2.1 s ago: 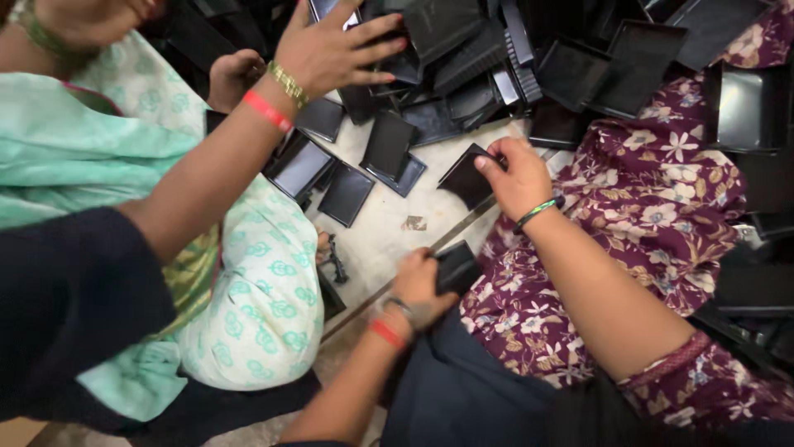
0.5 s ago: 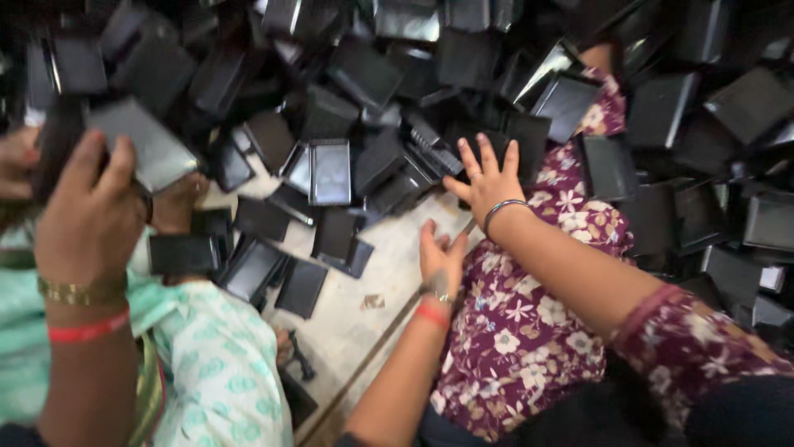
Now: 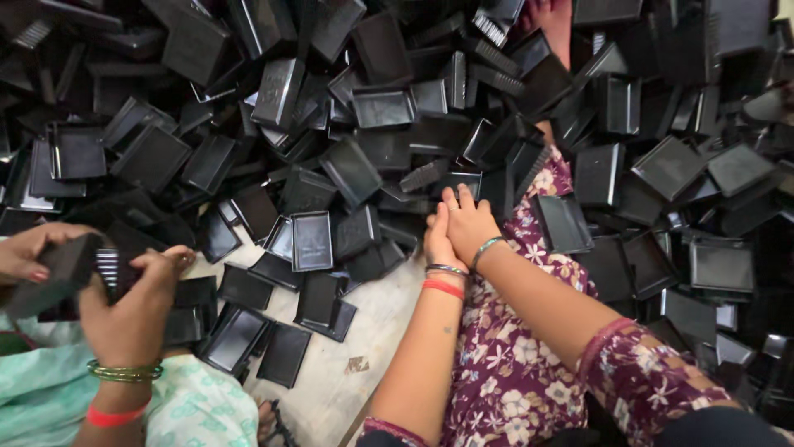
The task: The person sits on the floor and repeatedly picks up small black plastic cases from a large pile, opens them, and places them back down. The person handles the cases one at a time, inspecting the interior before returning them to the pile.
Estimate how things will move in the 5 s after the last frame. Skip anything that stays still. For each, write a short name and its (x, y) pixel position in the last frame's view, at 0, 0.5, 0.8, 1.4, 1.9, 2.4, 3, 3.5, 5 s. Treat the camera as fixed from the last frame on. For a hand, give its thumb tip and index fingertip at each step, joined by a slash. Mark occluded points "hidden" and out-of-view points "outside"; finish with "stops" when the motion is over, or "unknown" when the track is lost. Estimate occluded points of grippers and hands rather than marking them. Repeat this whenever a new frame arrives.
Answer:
black plastic tray: hidden (467, 209) (472, 212) (457, 198) (459, 198) (472, 188) (533, 130) hidden hidden
left hand: (439, 204)/(450, 199) (441, 200)/(425, 227) (441, 211)/(433, 220) (423, 201)/(426, 212) (426, 199)/(433, 195) (432, 172)/(448, 164) (533, 142)/(512, 126) (642, 203)/(637, 183) (589, 339)/(586, 332)
right hand: (447, 225)/(446, 208) (568, 186)/(585, 153) (571, 258)/(616, 209) (631, 281)/(695, 232) (699, 279)/(775, 239) (668, 280)/(737, 241) (676, 283)/(740, 244) (736, 320)/outside (567, 329)/(585, 284)

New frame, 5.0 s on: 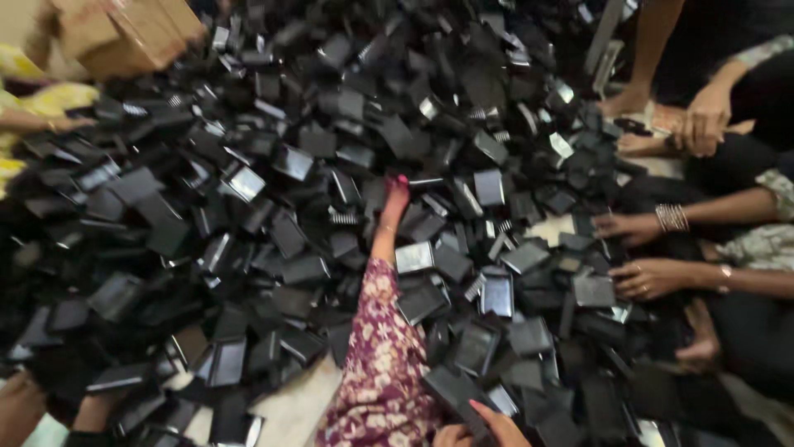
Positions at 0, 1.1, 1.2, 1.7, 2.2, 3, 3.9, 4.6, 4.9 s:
black ribbed plastic case: (457, 395) (512, 419) (511, 421) (512, 420) (513, 423) (514, 423) (551, 378) (492, 384) (472, 394)
left hand: (476, 420)/(471, 413) outside/(459, 416) outside/(459, 415) outside/(458, 413) outside/(458, 413) outside/(458, 413) (472, 396)/(473, 391) (483, 388)/(467, 356) (461, 375)/(448, 359)
right hand: (473, 423)/(478, 376) (536, 398)/(499, 379) (536, 399)/(499, 380) (541, 399)/(496, 381) (542, 397)/(492, 383) (544, 397)/(493, 382) (564, 373)/(545, 365) (504, 392)/(496, 369) (475, 429)/(484, 378)

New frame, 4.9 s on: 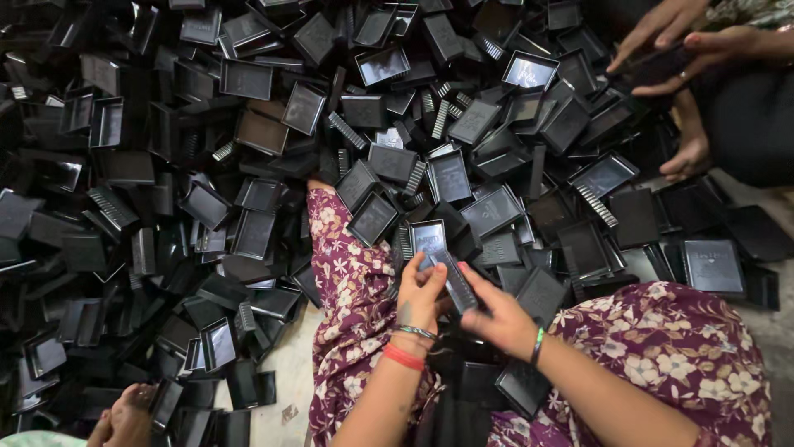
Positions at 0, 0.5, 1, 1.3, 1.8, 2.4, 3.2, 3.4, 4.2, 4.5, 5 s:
black ribbed plastic case: hidden hidden (418, 298) (463, 305) (547, 246) (519, 243) (484, 257) (483, 254) (473, 272) (481, 285) hidden
black plastic case lid: hidden hidden hidden hidden hidden hidden (421, 249) (447, 250) (464, 276) (480, 283) hidden
left hand: (441, 271)/(428, 257) (414, 269)/(417, 273) (398, 301)/(405, 282) (441, 300)/(455, 284) (475, 307)/(457, 273) (422, 250)/(391, 232) (424, 260)/(403, 250) (455, 267)/(431, 240) (467, 264)/(439, 243) (443, 269)/(447, 268) (447, 265)/(443, 266)
right hand: (463, 319)/(463, 268) (461, 306)/(460, 280) outside (451, 320)/(443, 285) (569, 233)/(544, 229) (540, 242)/(528, 232) (496, 261)/(489, 240) (497, 265)/(490, 239) (478, 307)/(481, 264) (505, 291)/(509, 283) (528, 276)/(546, 234)

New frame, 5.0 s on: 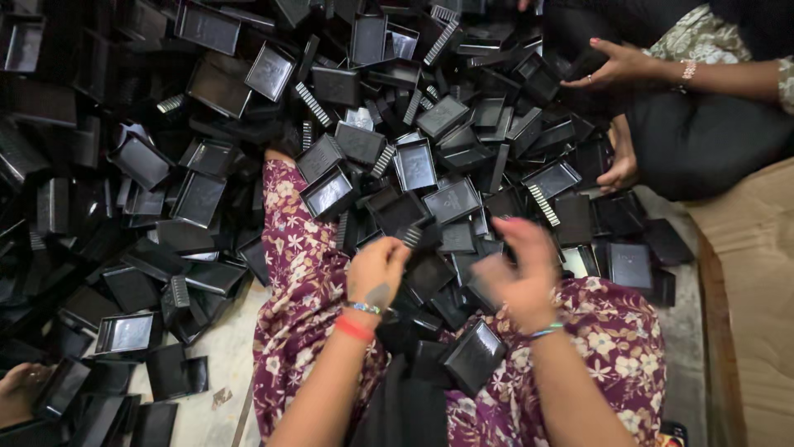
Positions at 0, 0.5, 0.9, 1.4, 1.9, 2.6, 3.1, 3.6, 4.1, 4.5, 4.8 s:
black ribbed plastic case: (419, 236) (520, 246) (470, 221) (448, 260) hidden hidden hidden hidden hidden hidden hidden
black plastic case lid: hidden hidden (449, 229) (446, 256) hidden hidden hidden hidden hidden hidden hidden
black ribbed plastic case: hidden hidden hidden hidden (396, 214) (523, 232) (501, 226) (469, 240) (443, 268) (682, 195) hidden
black plastic case lid: hidden hidden hidden hidden hidden hidden hidden (436, 245) (438, 264) (682, 192) hidden
black ribbed plastic case: hidden hidden hidden hidden hidden hidden hidden hidden hidden (421, 239) (432, 226)
left hand: (405, 250)/(400, 251) (455, 212)/(453, 193) (462, 234)/(443, 211) (442, 232)/(423, 236) (406, 234)/(401, 228) (464, 207)/(473, 197) (383, 253)/(375, 239) (446, 256)/(422, 220) (443, 258)/(424, 252) (417, 255)/(406, 243) (439, 248)/(431, 240)
right hand: (482, 262)/(503, 223) (540, 227)/(522, 229) (489, 227)/(476, 211) (455, 268)/(450, 254) (622, 233)/(605, 228) (522, 230)/(521, 228) (509, 225)/(499, 224) (482, 240)/(465, 226) (446, 290)/(444, 261) (686, 232)/(661, 216) (581, 222)/(580, 202)

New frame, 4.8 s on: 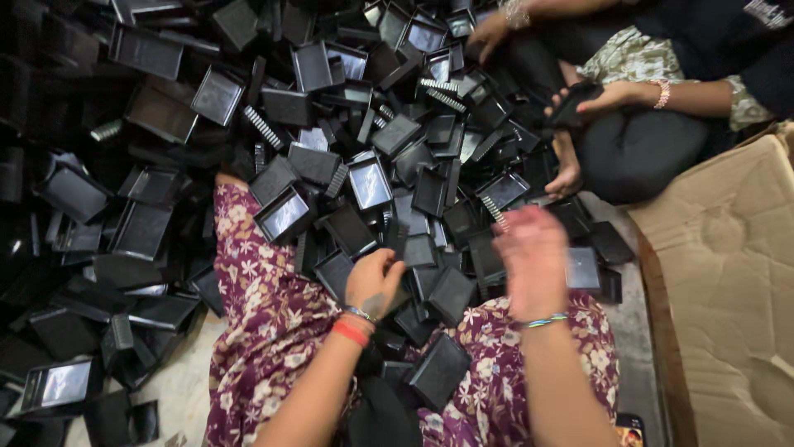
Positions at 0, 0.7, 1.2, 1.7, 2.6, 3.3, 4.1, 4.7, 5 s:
black ribbed plastic case: (395, 242) (502, 232) (443, 242) (452, 243) (445, 242) (436, 247) (417, 277) hidden hidden
black plastic case lid: hidden hidden hidden hidden hidden (412, 241) (413, 275) hidden hidden
black ribbed plastic case: hidden hidden hidden hidden hidden hidden hidden (362, 278) (416, 299)
left hand: (403, 263)/(395, 256) (446, 194)/(438, 167) (363, 256)/(351, 219) (371, 251)/(356, 223) (380, 252)/(376, 231) (429, 245)/(407, 231) (403, 249)/(390, 258) (341, 261)/(340, 257) (402, 267)/(401, 257)
right hand: (532, 230)/(531, 212) (515, 233)/(496, 230) (455, 240)/(438, 242) (466, 240)/(450, 242) (458, 236)/(443, 239) (450, 241)/(440, 229) (427, 274)/(424, 279) (578, 228)/(551, 221) (420, 283)/(401, 278)

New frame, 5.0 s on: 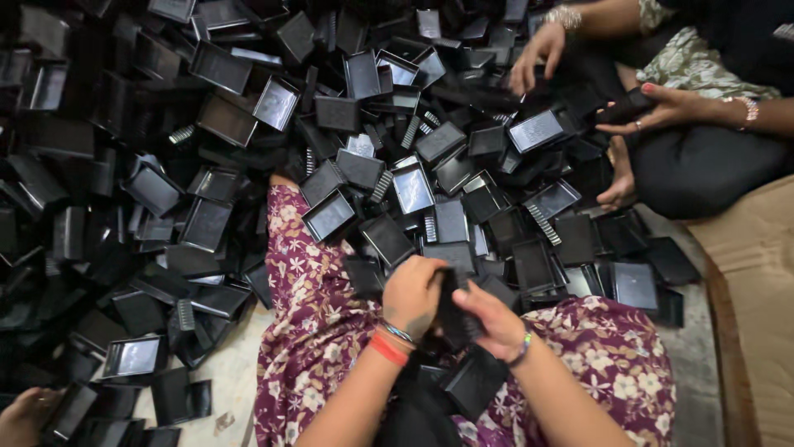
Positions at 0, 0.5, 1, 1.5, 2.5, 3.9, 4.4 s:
black ribbed plastic case: (454, 305) (503, 267) (481, 262) (482, 261) (655, 233) hidden hidden
black plastic case lid: hidden hidden hidden (436, 256) (655, 229) hidden hidden
black ribbed plastic case: hidden hidden hidden hidden hidden (492, 232) (464, 250)
left hand: (441, 273)/(441, 262) (463, 198)/(455, 177) (428, 209)/(431, 193) (445, 275)/(433, 242) (405, 247)/(391, 239) (444, 263)/(431, 216) (442, 284)/(446, 221)
right hand: (458, 290)/(439, 284) (515, 255)/(503, 257) (488, 250)/(477, 252) (498, 252)/(485, 243) (688, 252)/(658, 245) (492, 251)/(507, 240) (466, 276)/(473, 247)

